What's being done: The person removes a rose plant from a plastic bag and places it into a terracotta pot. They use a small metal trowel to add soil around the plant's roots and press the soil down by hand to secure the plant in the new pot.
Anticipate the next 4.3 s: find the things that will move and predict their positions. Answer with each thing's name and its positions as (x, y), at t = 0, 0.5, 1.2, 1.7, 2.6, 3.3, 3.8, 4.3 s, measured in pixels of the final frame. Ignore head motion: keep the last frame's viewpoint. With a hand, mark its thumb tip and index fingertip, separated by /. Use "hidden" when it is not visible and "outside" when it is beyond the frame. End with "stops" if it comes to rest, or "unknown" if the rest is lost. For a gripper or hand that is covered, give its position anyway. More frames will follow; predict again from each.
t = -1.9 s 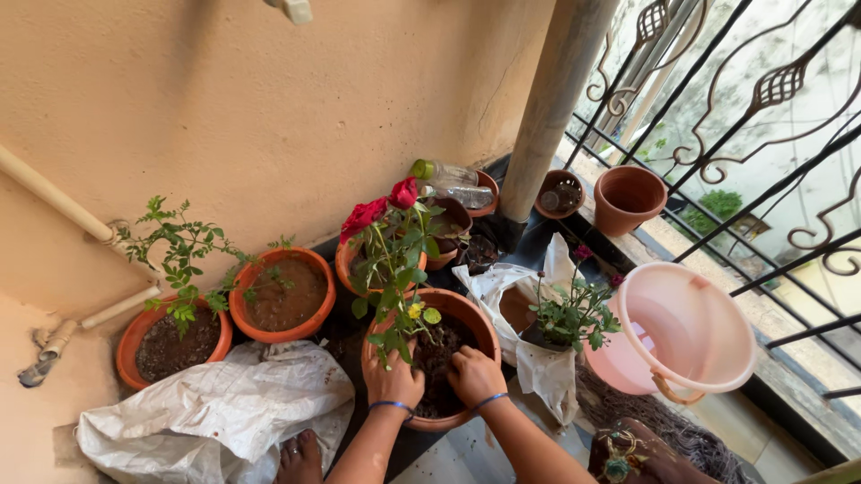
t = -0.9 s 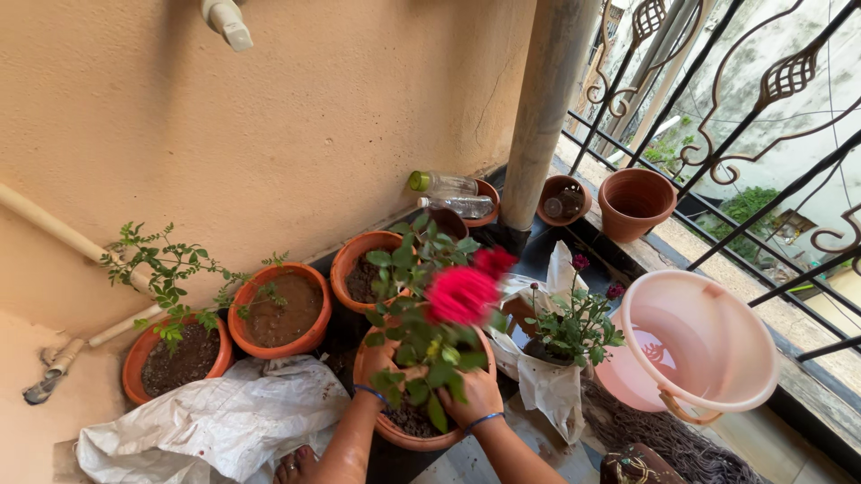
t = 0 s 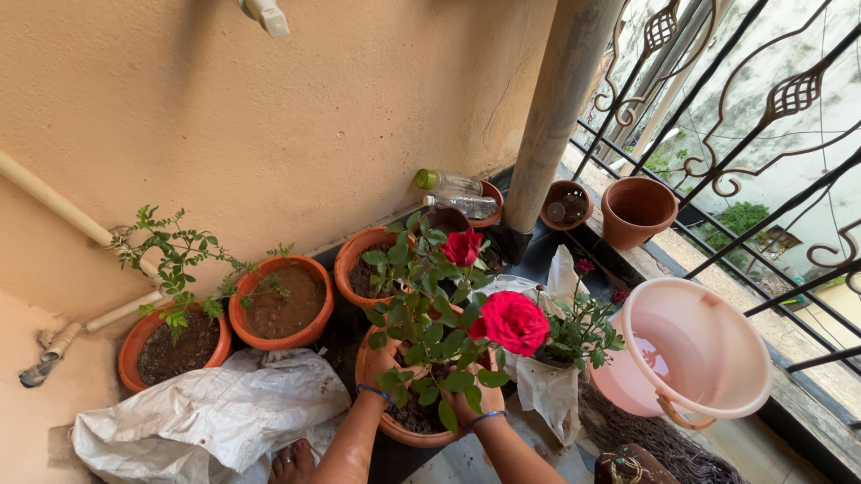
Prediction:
rose plant with red flowers: (439, 323) (440, 319) (443, 318) (443, 318) (440, 320) (429, 305) (410, 294) (422, 295)
left hand: (420, 364)/(399, 331) (422, 365)/(411, 336) (422, 367)/(411, 341) (427, 364)/(407, 333) (425, 364)/(416, 332) (407, 364)/(402, 326) (408, 361)/(402, 337) (395, 354)/(388, 324)
right hand: (444, 388)/(449, 371) (448, 387)/(451, 376) (446, 391)/(450, 376) (446, 385)/(450, 371) (447, 390)/(452, 380) (442, 385)/(444, 372) (442, 385)/(451, 380) (453, 404)/(453, 406)

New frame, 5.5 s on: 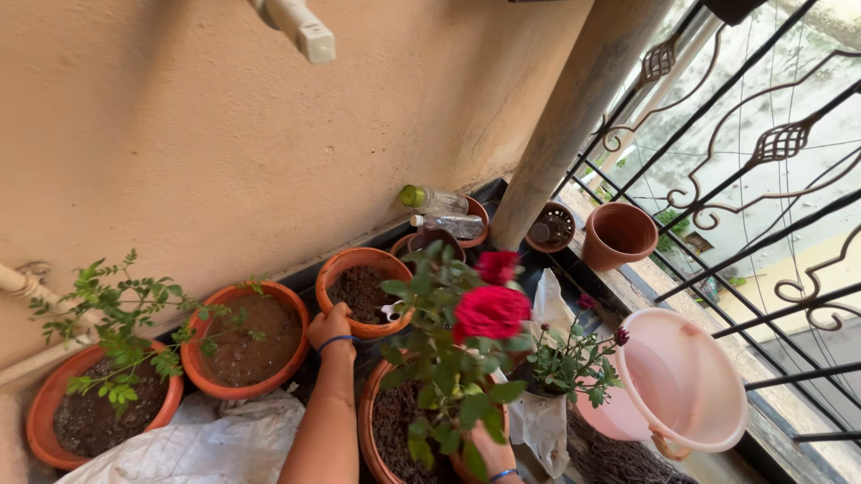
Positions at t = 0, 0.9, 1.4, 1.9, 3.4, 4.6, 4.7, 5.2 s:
rose plant with red flowers: (452, 347) (413, 357) (420, 353) stops
orange pot of loose soil: (366, 293) (275, 364) outside (231, 457) (276, 369) (334, 472) (340, 464) (338, 461)
small white-handled scissors: (390, 311) (327, 354) (312, 478) (311, 440) hidden hidden hidden hidden
left hand: (345, 307)/(342, 319) (230, 336)/(226, 345) (192, 428)/(201, 429) (221, 404)/(224, 411) (219, 390)/(218, 393) (330, 408)/(320, 432) (340, 404)/(315, 434) (363, 395)/(349, 407)
right hand: (454, 437)/(448, 420) (436, 448)/(434, 434) (477, 382)/(467, 387) (319, 466)/(352, 429) (486, 289)/(480, 284) outside/(355, 433) outside/(342, 419) (350, 459)/(347, 414)

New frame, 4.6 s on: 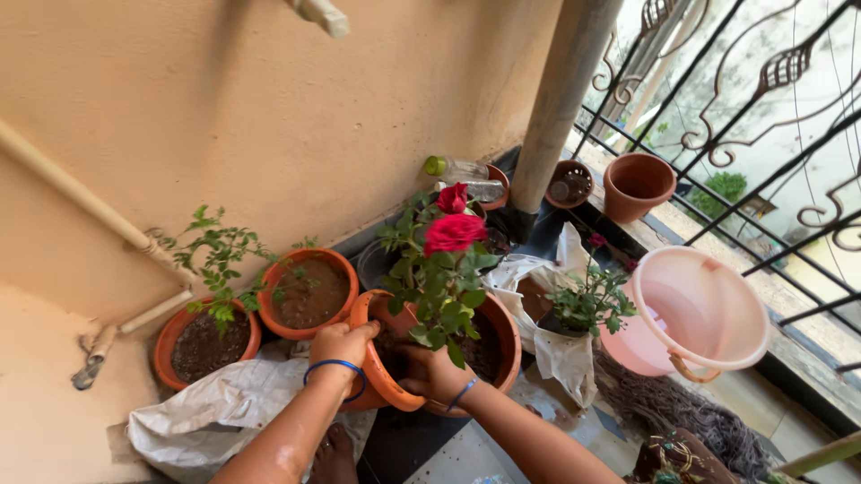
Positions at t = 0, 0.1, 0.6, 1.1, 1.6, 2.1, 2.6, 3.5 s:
orange pot of loose soil: (379, 352) (382, 349) (377, 344) (380, 345) (390, 337) (380, 331) stops
left hand: (375, 324)/(369, 344) (383, 321)/(365, 346) (400, 309)/(390, 322) (403, 308)/(393, 331) (394, 303)/(379, 325) (378, 301)/(371, 323) (377, 304)/(367, 327) (377, 310)/(357, 327)
right hand: (402, 387)/(397, 344) (396, 386)/(385, 332) (395, 368)/(390, 335) (400, 355)/(395, 330) (429, 357)/(416, 335) (457, 377)/(447, 373) (452, 386)/(429, 371) (380, 355)/(372, 314)

